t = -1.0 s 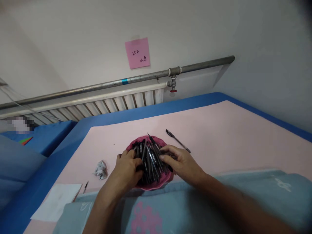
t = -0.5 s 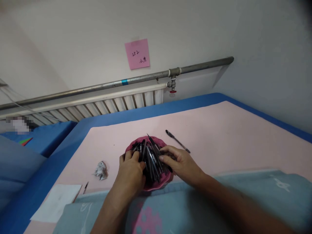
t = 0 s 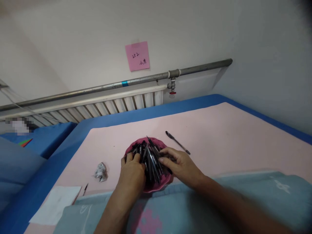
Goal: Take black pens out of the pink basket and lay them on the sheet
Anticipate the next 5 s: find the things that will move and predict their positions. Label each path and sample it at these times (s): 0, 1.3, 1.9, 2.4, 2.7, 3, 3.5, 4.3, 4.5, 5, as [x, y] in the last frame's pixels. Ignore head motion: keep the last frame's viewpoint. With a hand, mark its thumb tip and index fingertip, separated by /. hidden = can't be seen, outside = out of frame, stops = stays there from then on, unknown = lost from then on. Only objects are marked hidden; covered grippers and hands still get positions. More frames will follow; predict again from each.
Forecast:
black pen: [155, 150] [155, 160] stops
left hand: [144, 172]/[145, 172] [140, 149]/[138, 145] [143, 149]/[141, 147] [142, 149]/[141, 149] [142, 147]/[142, 147] [143, 147]/[143, 148] [143, 147]/[144, 148] [143, 148]/[142, 149] [143, 147]/[143, 148] [143, 150]/[143, 149]
right hand: [160, 158]/[157, 156] [159, 167]/[154, 166] stops

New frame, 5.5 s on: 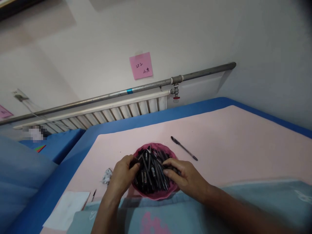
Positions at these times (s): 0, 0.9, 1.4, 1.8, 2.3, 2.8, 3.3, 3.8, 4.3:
black pen: [165, 166] [165, 161] [157, 162] [157, 168] [160, 157] [185, 142] [185, 143] [186, 141] [188, 145]
left hand: [139, 162]/[139, 165] [137, 156]/[141, 151] [139, 160]/[146, 155] [143, 168]/[150, 163] [149, 162]/[149, 150] [145, 158]/[146, 154] [141, 156]/[141, 153] [141, 160]/[141, 163] [142, 164]/[141, 167]
right hand: [166, 169]/[162, 169] [167, 166]/[162, 162] [167, 165]/[162, 164] [168, 168]/[163, 166] [172, 159]/[168, 159] [191, 144]/[191, 148] [189, 149]/[190, 151] [187, 146]/[189, 148] [175, 156]/[172, 159]

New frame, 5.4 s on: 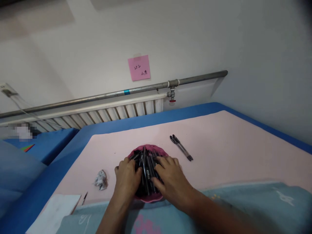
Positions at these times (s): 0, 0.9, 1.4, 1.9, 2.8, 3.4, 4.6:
black pen: hidden [145, 164] [143, 164] [144, 165] [146, 163] [137, 157] [137, 156]
left hand: [138, 165]/[137, 167] [128, 153]/[127, 153] [126, 151]/[125, 152] [127, 150]/[125, 152] [138, 156]/[140, 157] [140, 154]/[142, 153] [141, 155]/[143, 151]
right hand: [154, 177]/[154, 173] [156, 173]/[155, 177] [156, 174]/[154, 176] [157, 175]/[155, 178] [157, 172]/[154, 172] [170, 155]/[166, 156] [168, 155]/[162, 154]

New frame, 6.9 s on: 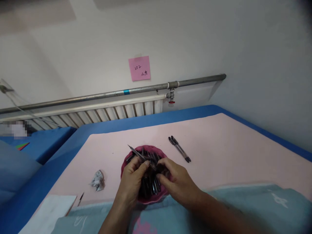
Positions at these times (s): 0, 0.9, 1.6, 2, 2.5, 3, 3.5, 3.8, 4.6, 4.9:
black pen: [141, 157] [141, 157] [152, 157] [155, 154] [153, 155] [153, 155] [145, 167] [144, 166] [148, 165] [149, 167]
left hand: [149, 160]/[151, 158] [149, 161]/[151, 160] [143, 159]/[145, 158] [126, 163]/[128, 166] [133, 168]/[132, 167] [132, 161]/[132, 163] [127, 153]/[125, 151] [131, 154]/[130, 153] [140, 158]/[139, 158] [142, 158]/[142, 159]
right hand: [160, 174]/[156, 168] [160, 175]/[154, 169] [160, 171]/[154, 165] [160, 169]/[155, 162] [160, 169]/[155, 163] [160, 171]/[154, 165] [158, 178]/[149, 173] [158, 178]/[148, 174] [158, 175]/[151, 173] [158, 175]/[151, 172]

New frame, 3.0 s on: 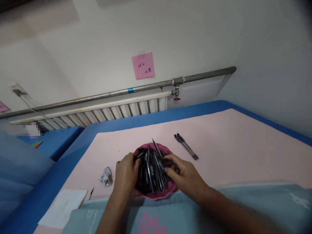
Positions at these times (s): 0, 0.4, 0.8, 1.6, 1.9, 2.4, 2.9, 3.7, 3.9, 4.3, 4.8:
black pen: [159, 153] [151, 164] [150, 163] [155, 162] [156, 164] [161, 163] [164, 154] [166, 150] stops
left hand: [139, 158]/[139, 160] [133, 151]/[132, 149] [138, 152]/[136, 150] [147, 155]/[146, 155] [149, 156]/[148, 156] [138, 152]/[140, 151] [137, 161]/[139, 163] [140, 163]/[143, 161] [152, 171]/[156, 169] [152, 181]/[158, 173] [146, 179]/[151, 174]
right hand: [167, 168]/[161, 162] [165, 175]/[155, 170] [165, 175]/[155, 171] [165, 172]/[158, 170] [165, 172]/[158, 170] [165, 170]/[158, 164] [167, 167]/[165, 166] [168, 163]/[167, 162] stops

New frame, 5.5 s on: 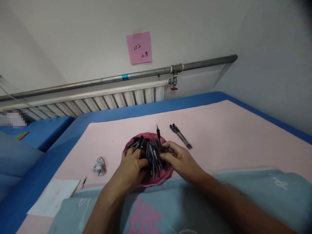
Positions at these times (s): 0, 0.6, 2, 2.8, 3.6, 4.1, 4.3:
black pen: [159, 139] [159, 140] [157, 143] [156, 148] [149, 157] stops
left hand: [143, 170]/[151, 168] [148, 169]/[149, 169] [143, 167]/[145, 169] [137, 149]/[138, 147] [136, 143]/[134, 141] [138, 144]/[139, 142] [137, 143]/[137, 141]
right hand: [161, 154]/[160, 151] [161, 155]/[159, 152] [160, 157]/[158, 154] [160, 159]/[156, 156] [158, 167]/[152, 165] [157, 167]/[151, 168] [156, 167]/[151, 167]

